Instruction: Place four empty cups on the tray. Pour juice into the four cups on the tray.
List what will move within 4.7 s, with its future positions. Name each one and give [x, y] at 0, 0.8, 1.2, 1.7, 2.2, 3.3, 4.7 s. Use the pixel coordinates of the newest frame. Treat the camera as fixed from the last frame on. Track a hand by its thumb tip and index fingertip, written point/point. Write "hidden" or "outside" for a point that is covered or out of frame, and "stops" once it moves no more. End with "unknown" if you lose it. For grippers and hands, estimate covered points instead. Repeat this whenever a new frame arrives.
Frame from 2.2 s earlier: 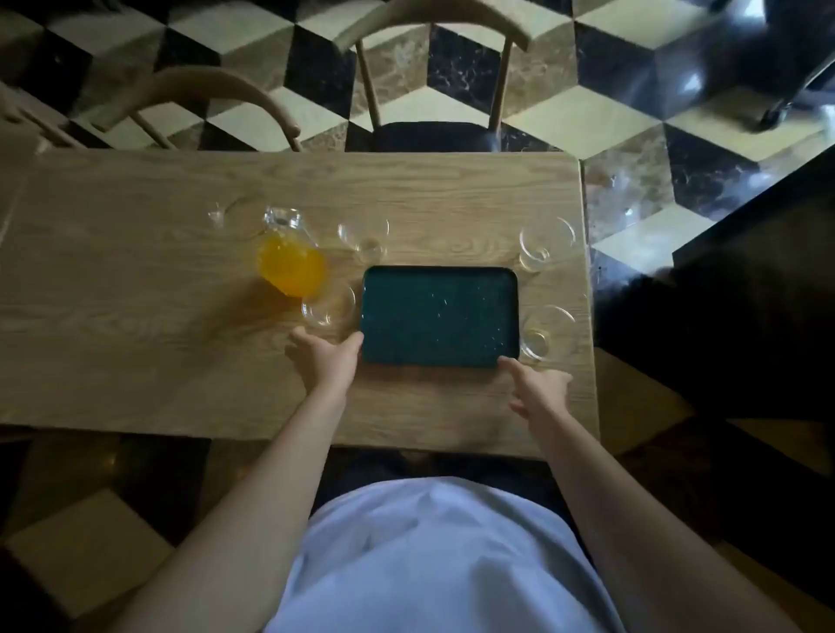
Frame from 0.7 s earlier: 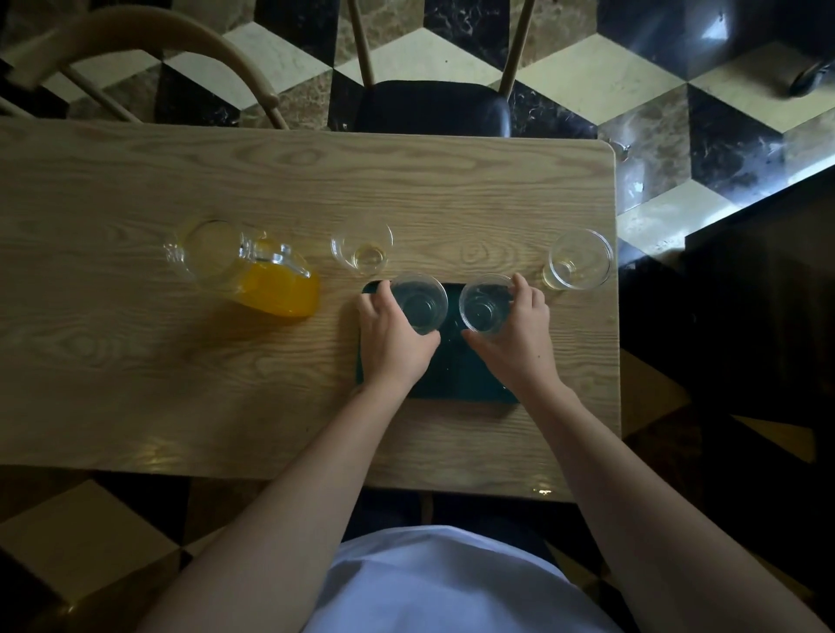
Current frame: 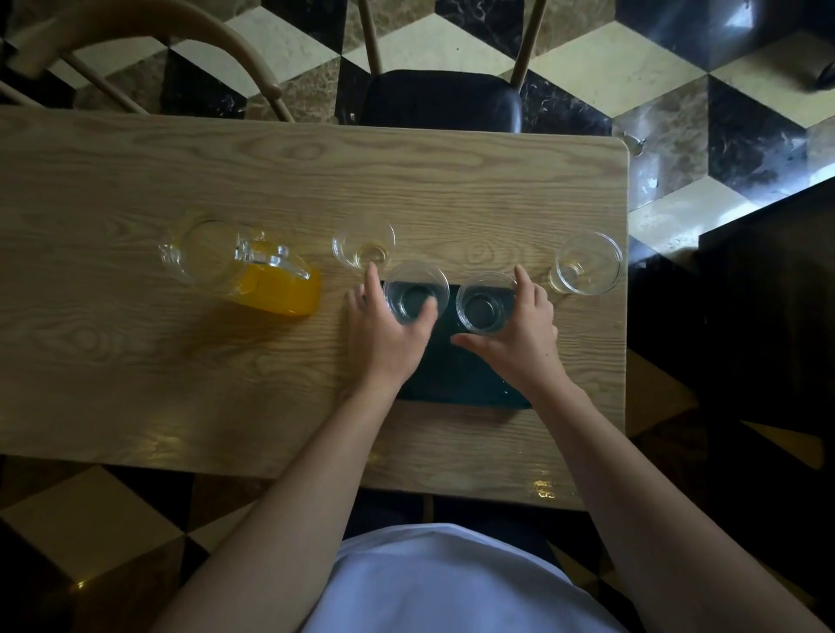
clear plastic cup: [365, 245] [368, 240] [383, 202] [411, 352] [410, 379] stops
clear plastic cup: [584, 265] [580, 255] [574, 232] [492, 364] [488, 383] [486, 401] [486, 401]
glass pitcher with handle: [250, 270] [250, 270] [250, 270] [250, 270] [250, 270] [250, 270] [285, 343]
left hand: [434, 301]/[371, 263] [400, 245]/[332, 217] [414, 218]/[347, 163] [441, 388]/[383, 293] [438, 406]/[387, 335] [182, 306]/[205, 293] [141, 348]/[228, 294]
right hand: [451, 334]/[519, 265] [551, 262]/[617, 223] [546, 245]/[609, 197] [462, 389]/[515, 314] [458, 409]/[505, 339] [322, 293]/[320, 257] [212, 339]/[224, 313]

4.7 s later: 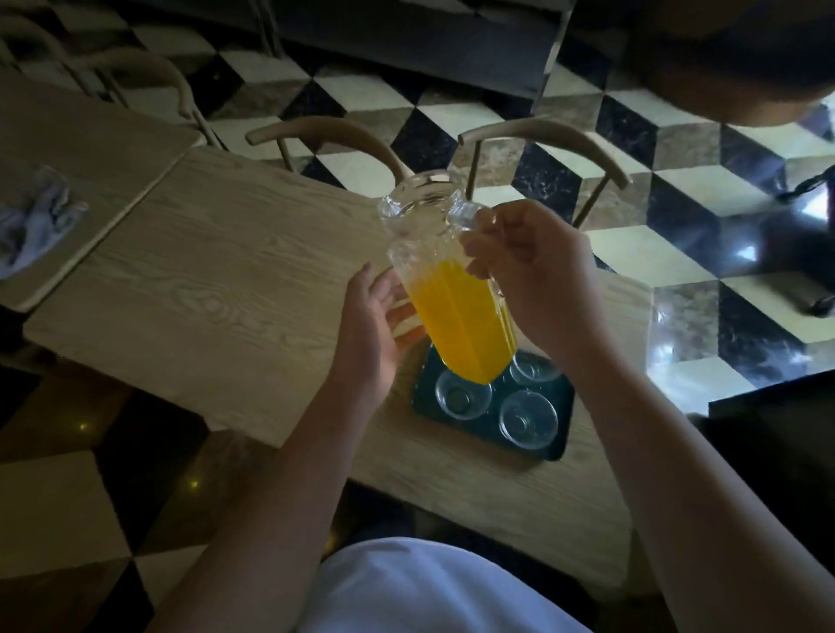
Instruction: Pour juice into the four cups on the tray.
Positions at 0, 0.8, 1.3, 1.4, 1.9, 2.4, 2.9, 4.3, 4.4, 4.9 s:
glass pitcher with handle: [451, 287] [622, 498] [600, 522] [601, 523] [607, 530] [609, 526] [610, 520] [596, 484] [600, 471] [614, 418]
left hand: [367, 268]/[408, 264] [522, 452]/[558, 445] [516, 473]/[549, 480] [518, 474]/[552, 481] [527, 478]/[568, 486] [527, 476]/[568, 483] [527, 470]/[562, 479] [530, 436]/[557, 445] [535, 425]/[559, 436] [543, 388]/[568, 403]
right hand: [468, 240]/[477, 231] [641, 453]/[656, 460] [588, 452]/[610, 460] [585, 452]/[607, 462] [581, 444]/[602, 459] [577, 439]/[598, 454] [573, 432]/[597, 450] [616, 430]/[630, 439] [626, 421]/[640, 430] [614, 349]/[616, 362]

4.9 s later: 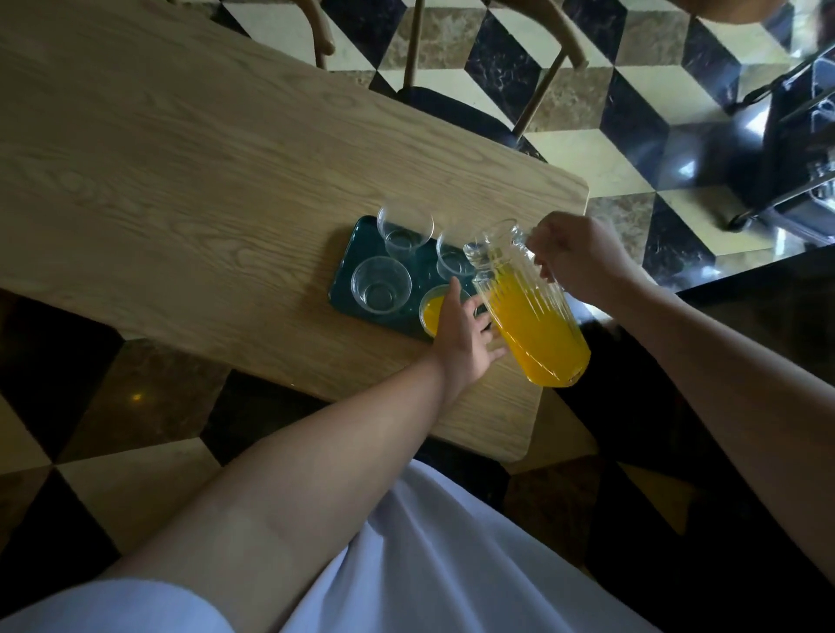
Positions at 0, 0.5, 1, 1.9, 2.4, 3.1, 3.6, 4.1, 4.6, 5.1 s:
glass pitcher with handle: [528, 309] [536, 298] [541, 305] [543, 304] [543, 302] [545, 296] [539, 298] [525, 289] [494, 267] [482, 269]
left hand: [461, 279]/[488, 297] [468, 270]/[492, 287] [483, 288]/[513, 291] [486, 290]/[514, 295] [483, 285]/[511, 294] [481, 278]/[502, 292] [475, 278]/[499, 290] [467, 266]/[486, 274] [434, 254]/[453, 268] [419, 260]/[439, 274]
right hand: [534, 234]/[535, 250] [518, 222]/[536, 241] [515, 230]/[532, 247] [512, 231]/[530, 247] [509, 228]/[530, 245] [512, 217]/[532, 236] [502, 219]/[521, 235] [525, 209]/[542, 234] [485, 188]/[502, 209] [453, 186]/[473, 206]

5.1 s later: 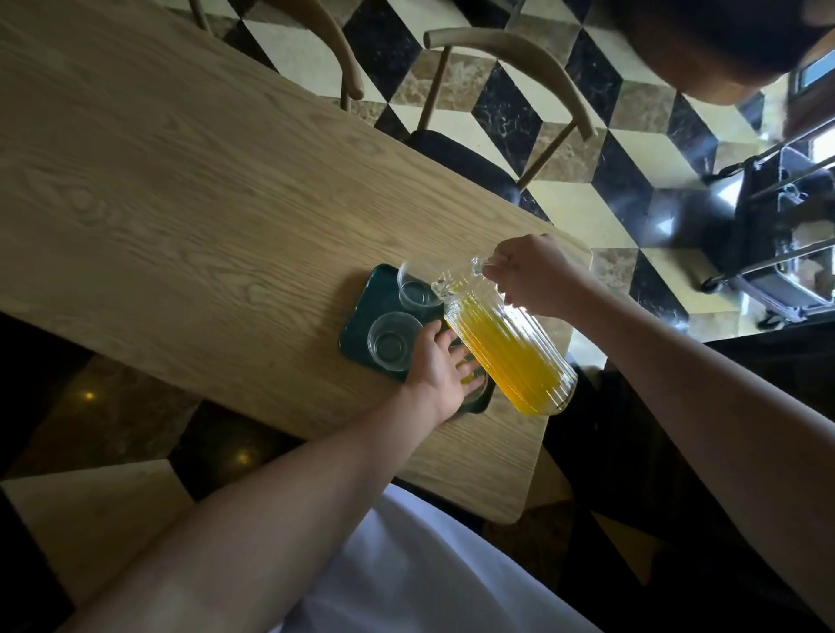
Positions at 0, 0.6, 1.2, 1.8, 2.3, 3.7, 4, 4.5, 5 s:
glass pitcher with handle: [506, 343] [503, 340] [505, 340] [507, 339] [509, 338] [489, 346] [481, 376] [484, 407] [480, 409]
left hand: [441, 323]/[455, 333] [437, 325]/[466, 330] [439, 328]/[466, 332] [441, 327]/[469, 329] [445, 329]/[463, 331] [425, 322]/[446, 321] [416, 358]/[434, 356] [419, 372]/[441, 377] [411, 374]/[437, 385]
right hand: [486, 261]/[502, 281] [472, 259]/[485, 276] [469, 259]/[484, 274] [469, 256]/[481, 270] [469, 254]/[485, 272] [493, 263]/[500, 287] [459, 303]/[478, 324] [441, 322]/[459, 348] [428, 327]/[445, 343]

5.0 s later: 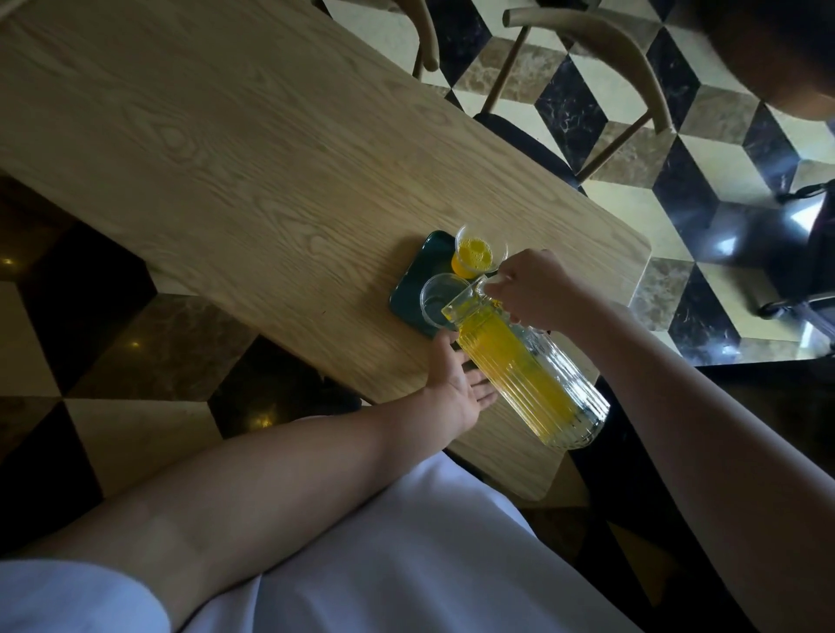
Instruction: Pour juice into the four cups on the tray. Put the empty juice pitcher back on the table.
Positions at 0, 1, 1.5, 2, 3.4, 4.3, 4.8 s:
glass pitcher with handle: [527, 369] [532, 367] [531, 366] [531, 367] [535, 338] [379, 126] [370, 114]
left hand: [460, 331]/[481, 349] [459, 334]/[481, 351] [456, 334]/[481, 352] [454, 339]/[478, 352] [446, 314]/[476, 324] [379, 2]/[365, 79] [331, 65]/[348, 103]
right hand: [486, 283]/[500, 302] [477, 283]/[496, 302] [477, 283]/[491, 299] [472, 276]/[484, 287] [495, 233]/[511, 264] [453, 100]/[439, 97] [430, 142]/[420, 115]

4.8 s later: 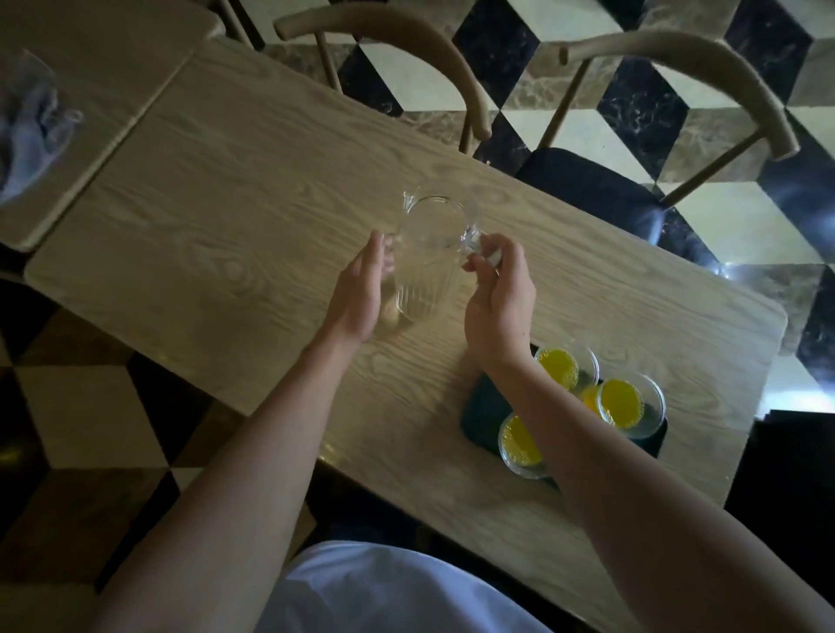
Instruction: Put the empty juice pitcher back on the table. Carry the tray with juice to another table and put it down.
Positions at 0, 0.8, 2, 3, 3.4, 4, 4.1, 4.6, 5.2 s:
glass pitcher with handle: [427, 258] [410, 242] [455, 288] stops
dark green rectangular tray: [561, 424] [561, 424] [561, 424] [563, 427] [583, 424] [688, 399] [711, 395] outside outside
left hand: [380, 232]/[400, 240] [369, 243]/[390, 238] [469, 425]/[475, 407] [476, 405]/[495, 348] [483, 396]/[507, 339] [559, 358]/[588, 293] [575, 353]/[611, 285] [663, 299]/[734, 203] outside
right hand: [497, 279]/[483, 250] [479, 269]/[465, 250] [668, 475]/[664, 451] [648, 493]/[666, 451] [677, 492]/[694, 447] [818, 491]/outside outside outside outside

